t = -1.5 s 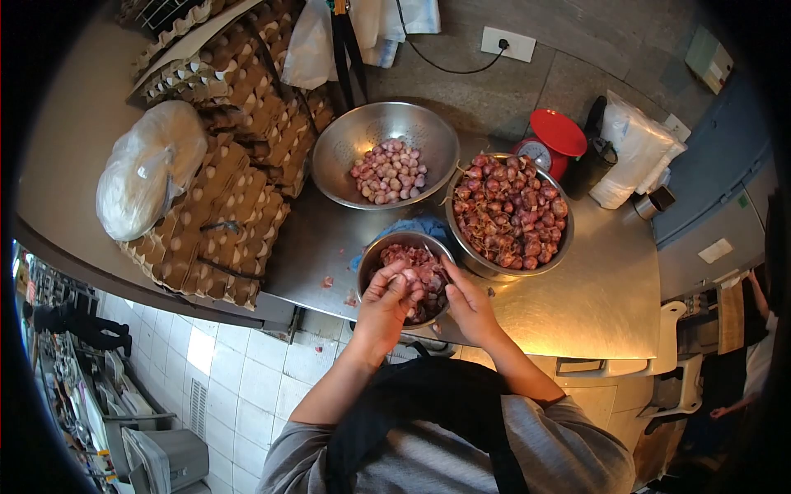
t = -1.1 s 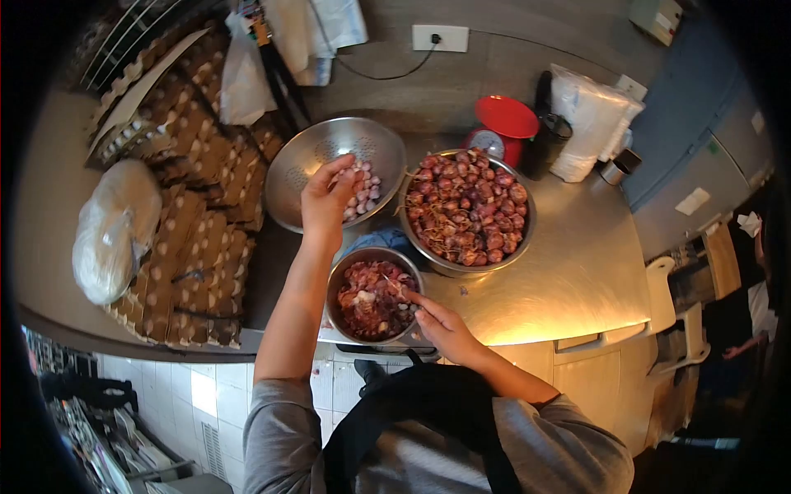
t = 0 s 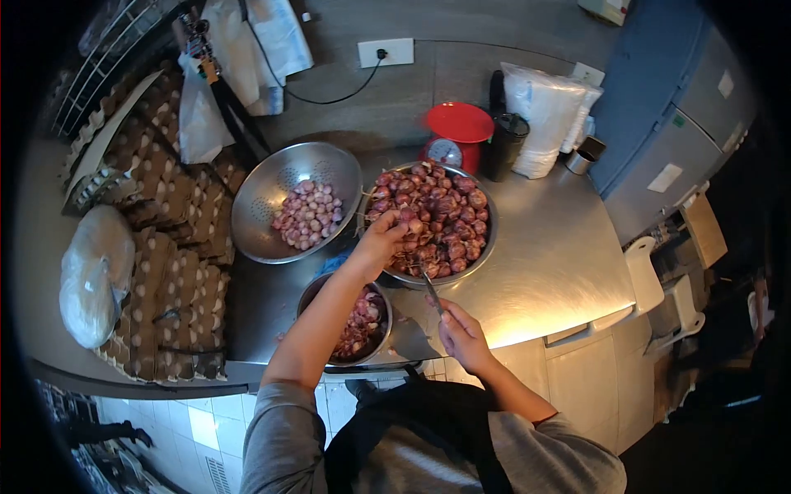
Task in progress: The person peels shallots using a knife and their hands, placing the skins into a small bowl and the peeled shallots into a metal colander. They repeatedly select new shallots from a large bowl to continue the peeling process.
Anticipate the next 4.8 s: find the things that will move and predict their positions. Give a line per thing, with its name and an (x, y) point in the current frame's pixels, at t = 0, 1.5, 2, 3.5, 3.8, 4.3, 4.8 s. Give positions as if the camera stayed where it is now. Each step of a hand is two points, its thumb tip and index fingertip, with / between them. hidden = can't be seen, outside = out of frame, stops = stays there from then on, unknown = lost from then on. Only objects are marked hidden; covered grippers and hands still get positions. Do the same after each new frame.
small paring knife: (433, 293) (452, 284) (447, 278) (350, 327) (350, 303) (344, 329) (330, 317)
reddish shallot: hidden hidden (420, 206) (339, 327) (326, 325) (325, 317) (331, 328)
left hand: (406, 223)/(412, 215) (420, 196)/(419, 203) (427, 214)/(429, 203) (333, 332)/(335, 322) (320, 328)/(321, 319) (322, 322)/(315, 307) (336, 333)/(324, 322)
right hand: (444, 315)/(429, 300) (461, 307)/(447, 292) (456, 302)/(442, 289) (361, 341)/(348, 320) (367, 321)/(355, 315) (364, 345)/(354, 314) (352, 338)/(344, 312)

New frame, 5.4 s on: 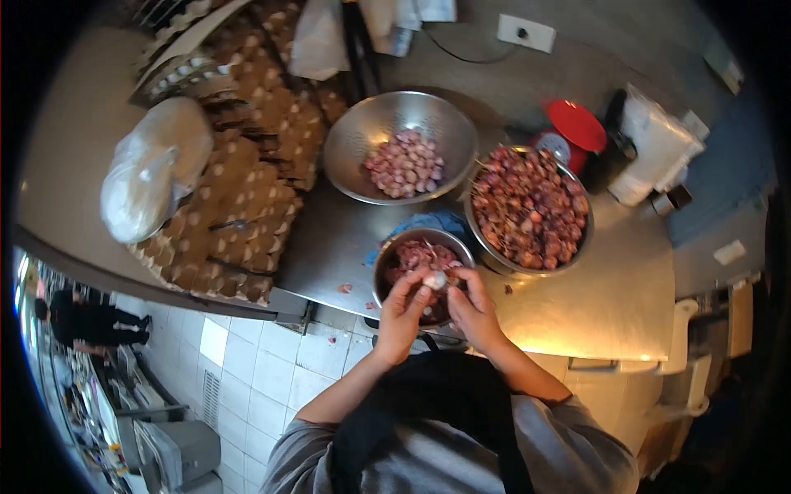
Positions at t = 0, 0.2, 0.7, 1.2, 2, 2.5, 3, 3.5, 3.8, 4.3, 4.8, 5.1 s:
small paring knife: (439, 261) (437, 266) (431, 281) (442, 264) (446, 265) (435, 287) (437, 274) (440, 277) (432, 273) (420, 266) (445, 257) (441, 272)
reddish shallot: (435, 280) (434, 283) (420, 295) (407, 290) (421, 294) (416, 280) (423, 284) (419, 293) (429, 293) (422, 289) (425, 283) (424, 282)
left hand: (427, 289)/(430, 273) (427, 289)/(428, 274) (418, 299)/(422, 283) (400, 292)/(406, 276) (415, 296)/(417, 281) (413, 281)/(410, 267) (429, 289)/(417, 271) (421, 302)/(417, 286) (427, 304)/(423, 289) (428, 297)/(424, 273) (419, 290)/(423, 270) (417, 284)/(414, 267)
right hand: (453, 290)/(451, 274) (448, 295)/(447, 277) (447, 295)/(438, 290) (454, 292)/(448, 266) (457, 290)/(451, 268) (446, 316)/(441, 279) (453, 310)/(451, 284) (449, 310)/(444, 277) (445, 301)/(441, 280) (442, 297)/(435, 285) (454, 280)/(454, 249) (455, 296)/(444, 272)

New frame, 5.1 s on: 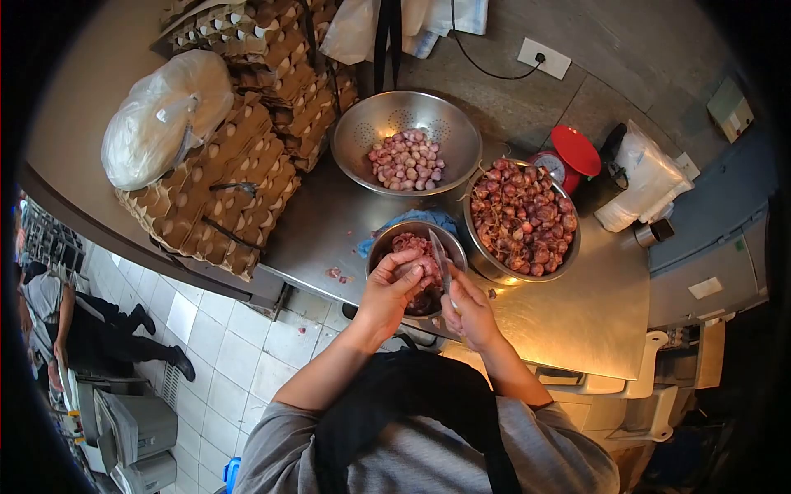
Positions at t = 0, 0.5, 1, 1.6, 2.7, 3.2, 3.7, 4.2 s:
small paring knife: (441, 262) (441, 261) (446, 263) (439, 259) (445, 253) (435, 254) (457, 245) (438, 258)
left hand: (418, 269)/(416, 253) (429, 274)/(418, 258) (434, 282)/(419, 257) (434, 283)/(419, 264) (430, 280)/(410, 260) stops
right hand: (453, 285)/(442, 262) (452, 286)/(443, 262) (461, 284)/(447, 267) (451, 285)/(445, 263) (454, 276)/(445, 263) (447, 282)/(443, 262) (460, 269)/(456, 253) (448, 285)/(448, 258)

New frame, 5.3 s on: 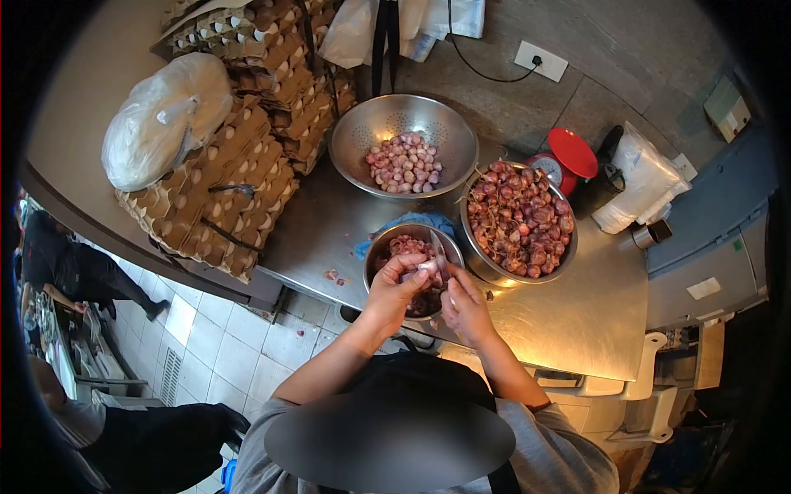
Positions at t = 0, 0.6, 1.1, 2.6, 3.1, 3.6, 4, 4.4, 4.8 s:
small paring knife: (440, 257) (443, 255) (439, 259) (428, 258) (440, 257) (457, 252) (440, 254) (434, 261) (433, 263)
reddish shallot: (428, 268) (427, 268) (399, 174) hidden hidden hidden hidden hidden hidden
small purple shallot: hidden hidden hidden (419, 274) (422, 260) (423, 255) (434, 261) (431, 269) (423, 264)
left hand: (424, 271)/(424, 259) (422, 271)/(423, 258) (406, 172)/(402, 165) (418, 275)/(407, 259) (412, 262)/(417, 251) (415, 253)/(423, 240) (425, 261)/(431, 250) (423, 266)/(426, 256) (420, 269)/(423, 254)
right hand: (451, 283)/(440, 266) (451, 278)/(446, 260) (446, 282)/(442, 264) (445, 291)/(432, 269) (459, 273)/(437, 262) (466, 266)/(456, 245) (458, 285)/(450, 258) (454, 288)/(448, 263) (448, 287)/(440, 267)

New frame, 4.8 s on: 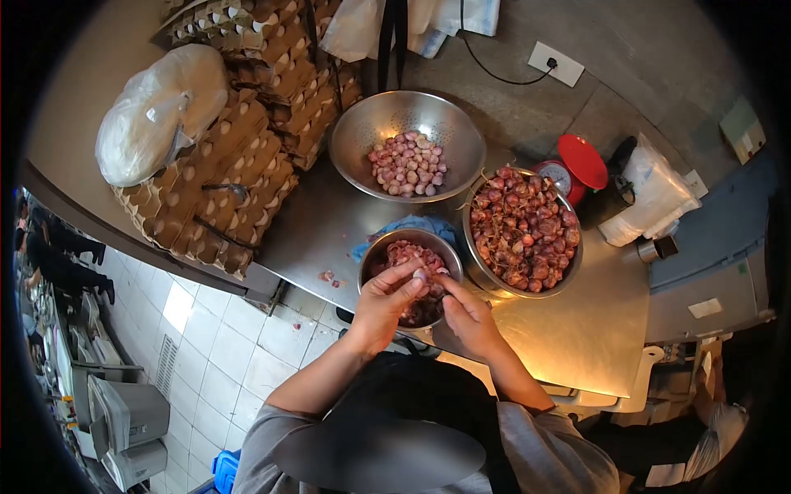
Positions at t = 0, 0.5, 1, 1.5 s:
small purple shallot: (419, 277) (410, 281) (415, 277) (400, 252)
left hand: (416, 282)/(420, 266) (414, 284)/(415, 258) (411, 281)/(417, 263) (390, 254)/(391, 237)

